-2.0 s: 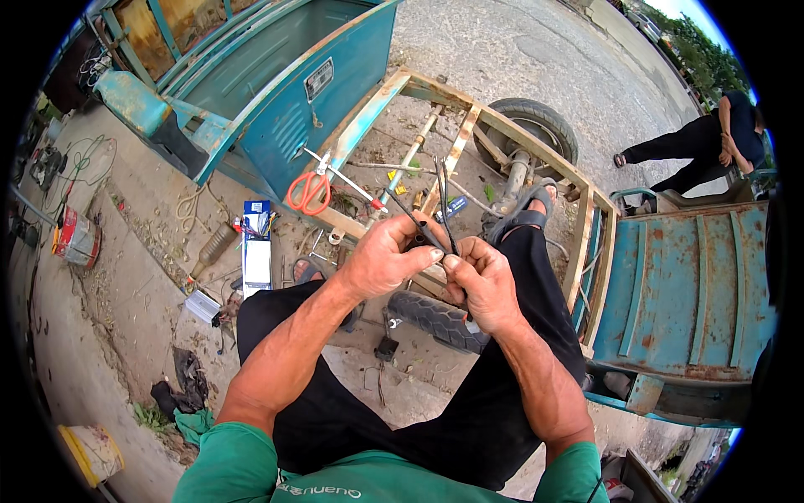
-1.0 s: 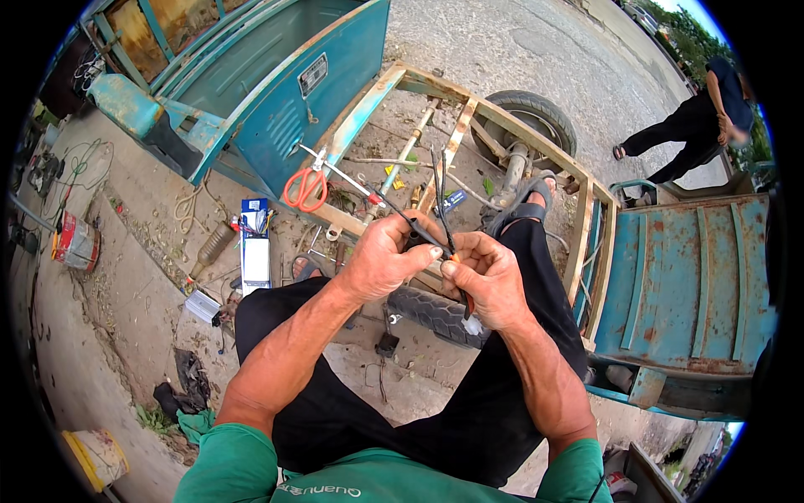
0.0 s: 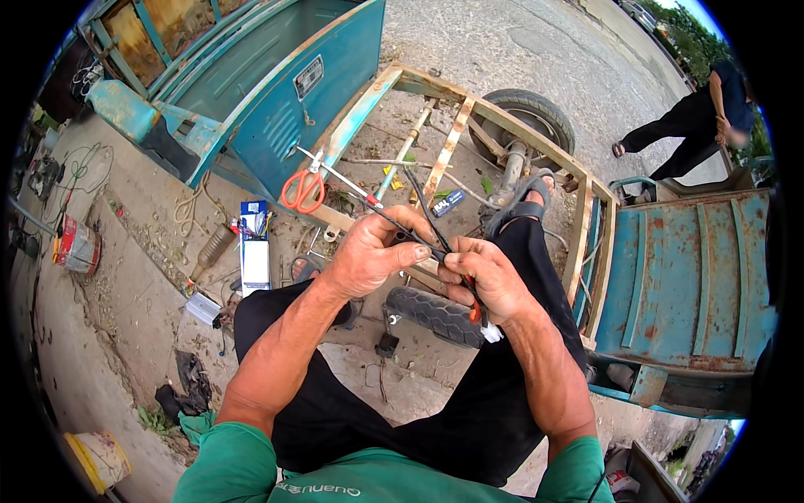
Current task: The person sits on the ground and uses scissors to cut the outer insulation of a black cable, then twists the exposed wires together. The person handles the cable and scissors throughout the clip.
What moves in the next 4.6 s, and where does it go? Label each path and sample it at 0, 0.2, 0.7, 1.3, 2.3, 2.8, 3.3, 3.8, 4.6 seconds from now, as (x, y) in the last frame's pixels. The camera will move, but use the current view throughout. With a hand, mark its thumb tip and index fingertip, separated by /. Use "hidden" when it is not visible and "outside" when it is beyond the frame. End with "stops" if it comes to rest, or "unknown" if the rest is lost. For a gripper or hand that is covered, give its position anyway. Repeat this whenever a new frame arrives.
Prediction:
orange cable with black wire ends and white connector: (460, 272) (459, 272) (460, 257) (453, 257) (467, 255) (470, 261) (462, 264) stops
small black electrical tape roll: (401, 236) (397, 236) (388, 225) (386, 225) (396, 219) (406, 228) (403, 232) (408, 232) (412, 226)
left hand: (427, 249)/(427, 236) (423, 251)/(425, 238) (416, 223)/(412, 216) (415, 221)/(410, 220) (425, 222)/(433, 224) (433, 247)/(439, 231) (433, 248)/(436, 234) (430, 252)/(435, 241) (426, 238)/(433, 229)
right hand: (450, 257)/(457, 270) (448, 259)/(455, 271) (449, 248)/(454, 260) (443, 252)/(450, 257) (455, 240)/(456, 255) (457, 244)/(456, 260) (452, 245)/(443, 264) (449, 248)/(430, 270) (441, 247)/(444, 246)

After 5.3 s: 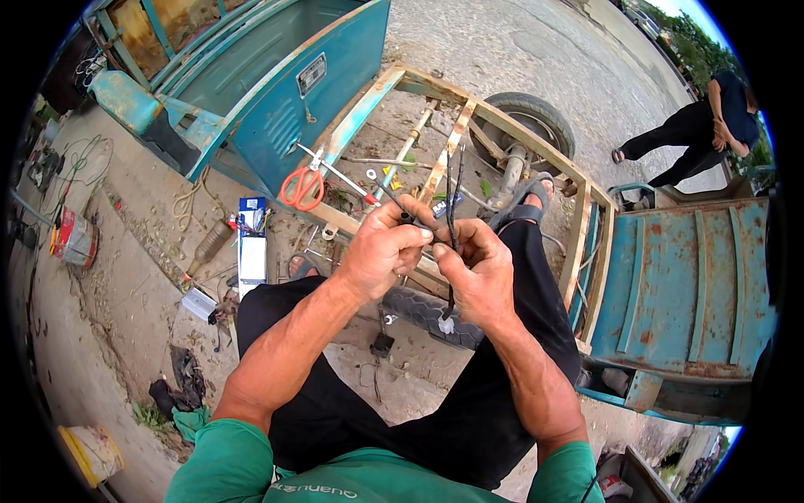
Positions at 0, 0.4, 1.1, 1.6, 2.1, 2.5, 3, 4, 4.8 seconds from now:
orange cable with black wire ends and white connector: (454, 258) (460, 259) (468, 252) (467, 255) (467, 265) (467, 262) (476, 252) (511, 257) (530, 282)
left hand: (423, 235)/(426, 220) (426, 238)/(429, 225) (436, 232)/(436, 221) (438, 231)/(436, 225) (439, 246)/(437, 236) (439, 242)/(438, 232) (439, 224)/(434, 224) (389, 249)/(386, 248) (337, 312)/(346, 296)
right hand: (438, 250)/(442, 238) (444, 252)/(447, 242) (458, 234)/(454, 239) (457, 241)/(452, 242) (467, 235)/(449, 250) (453, 240)/(452, 257) (459, 234)/(461, 244) (490, 228)/(485, 240) (515, 245)/(512, 253)

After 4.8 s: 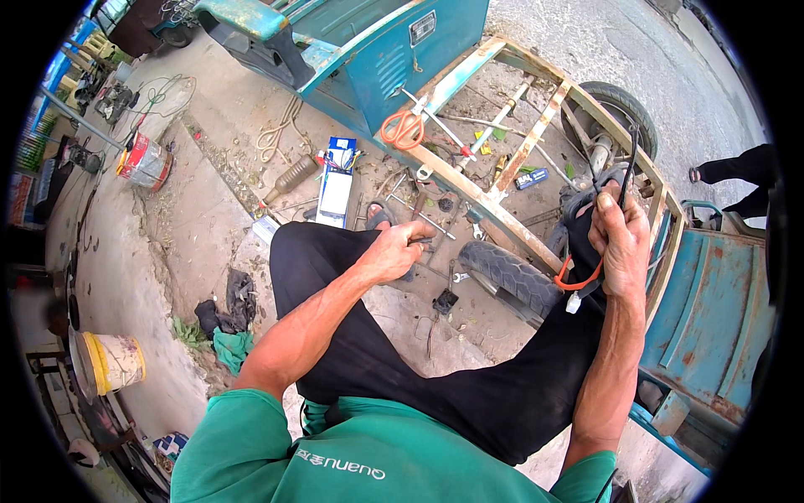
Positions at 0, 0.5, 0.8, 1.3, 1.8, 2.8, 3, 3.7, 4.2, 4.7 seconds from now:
orange cable with black wire ends and white connector: (612, 233) (604, 253) (603, 250) (598, 253) (615, 254) (626, 259) (623, 253) (616, 262) (614, 259) (536, 261)
left hand: (419, 245)/(430, 232) (297, 274)/(299, 258) (340, 315)/(341, 308) (364, 302)/(364, 295) (336, 309)/(336, 300) (350, 283)/(352, 278) (359, 271)/(361, 266) (379, 248)/(378, 237) (318, 242)/(307, 236) (339, 232)/(320, 228)
right hand: (603, 194)/(599, 204) (603, 213)/(600, 224) (605, 214)/(603, 225) (610, 216)/(603, 225) (616, 215)/(605, 223) (651, 235)/(643, 248) (646, 229)/(643, 242) (644, 232)/(641, 239) (638, 227)/(639, 236) (629, 198)/(624, 218)

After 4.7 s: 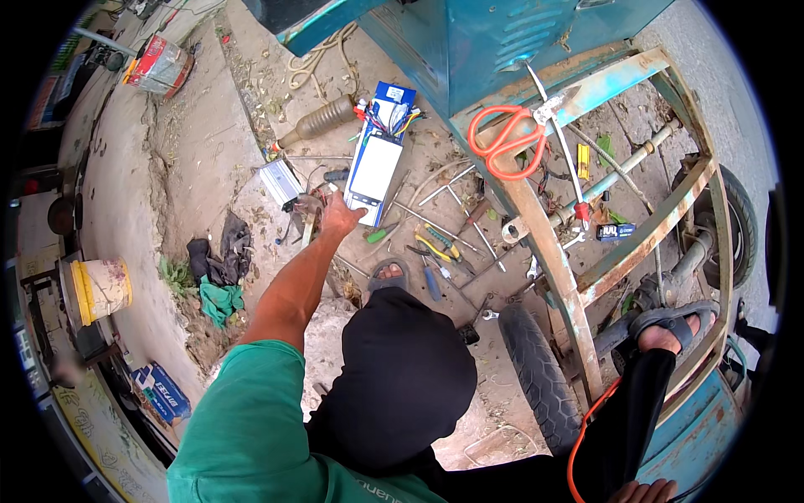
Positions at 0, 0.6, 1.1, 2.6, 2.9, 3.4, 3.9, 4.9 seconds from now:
orange cable with black wire ends and white connector: (575, 468) (564, 467) outside outside outside outside (563, 458) outside
silver motor controller with colored wires: (376, 167) (376, 167) (376, 167) (376, 167) (376, 167) (381, 169) (406, 174) (390, 163)
left hand: (368, 209)/(346, 194) (371, 267)/(357, 253) (365, 301)/(360, 293) (374, 192)/(358, 149) (373, 184)/(346, 153) (381, 178)/(357, 158) (407, 194)/(378, 150) (388, 171)/(367, 153)

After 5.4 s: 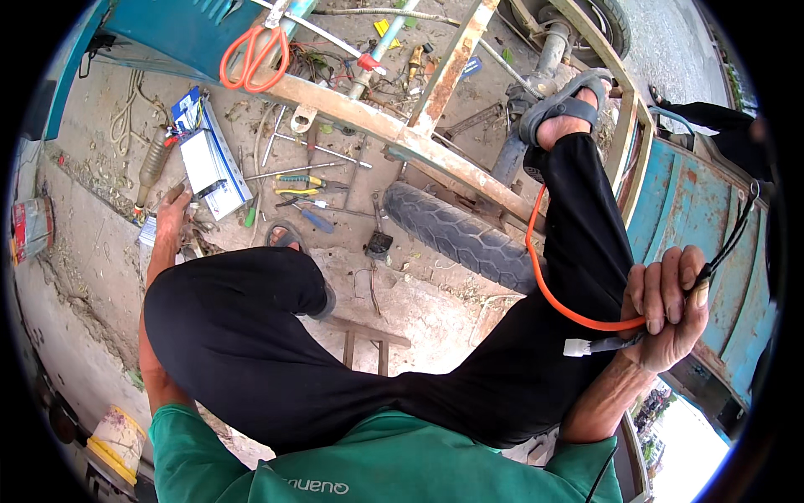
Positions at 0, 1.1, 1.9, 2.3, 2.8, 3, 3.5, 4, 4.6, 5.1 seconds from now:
orange cable with black wire ends and white connector: (656, 314) (645, 356) (742, 318) (699, 337) (705, 377) (708, 404) (699, 335) (672, 279) (654, 290) (655, 294)
left hand: (183, 192)/(179, 188) (495, 291)/(495, 247) (449, 243)/(439, 216) (473, 256)/(460, 231) (428, 217)/(415, 198) (439, 228)/(427, 205) (340, 222)/(336, 207) (316, 140)/(317, 142) (374, 259)/(366, 239) (373, 261)/(373, 255)
right hand: (708, 294)/(690, 282) (673, 314)/(658, 325) (762, 275)/(750, 270) (713, 308)/(702, 305) (729, 352)/(719, 343) (726, 386)/(718, 367) (715, 303)/(703, 304) (675, 243)/(668, 250) (663, 266)/(656, 272) (669, 266)/(660, 269)

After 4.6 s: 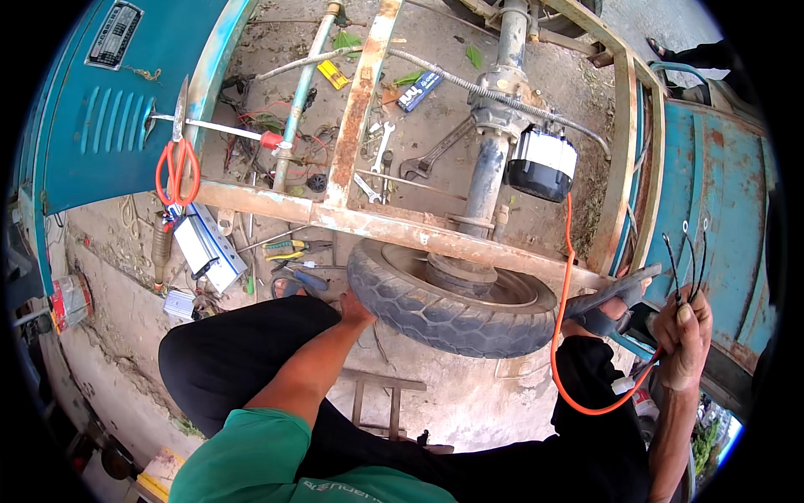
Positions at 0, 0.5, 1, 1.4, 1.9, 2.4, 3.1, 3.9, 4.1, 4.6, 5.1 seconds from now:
orange cable with black wire ends and white connector: (672, 340) (670, 352) (688, 461) outside (647, 484) (715, 404) (698, 418) outside outside outside outside
left hand: (382, 306)/(372, 286) (379, 309)/(379, 302) (368, 293)/(369, 285) (376, 328)/(368, 297) (435, 352)/(430, 319) (444, 347)/(438, 321) (473, 349)/(468, 322) outside outside outside outside
right hand: (685, 307)/(678, 309) (689, 313)/(680, 311) (715, 438)/(713, 405) outside (672, 469)/(671, 455) (747, 361)/(738, 373) (725, 381)/(717, 394) outside outside outside outside

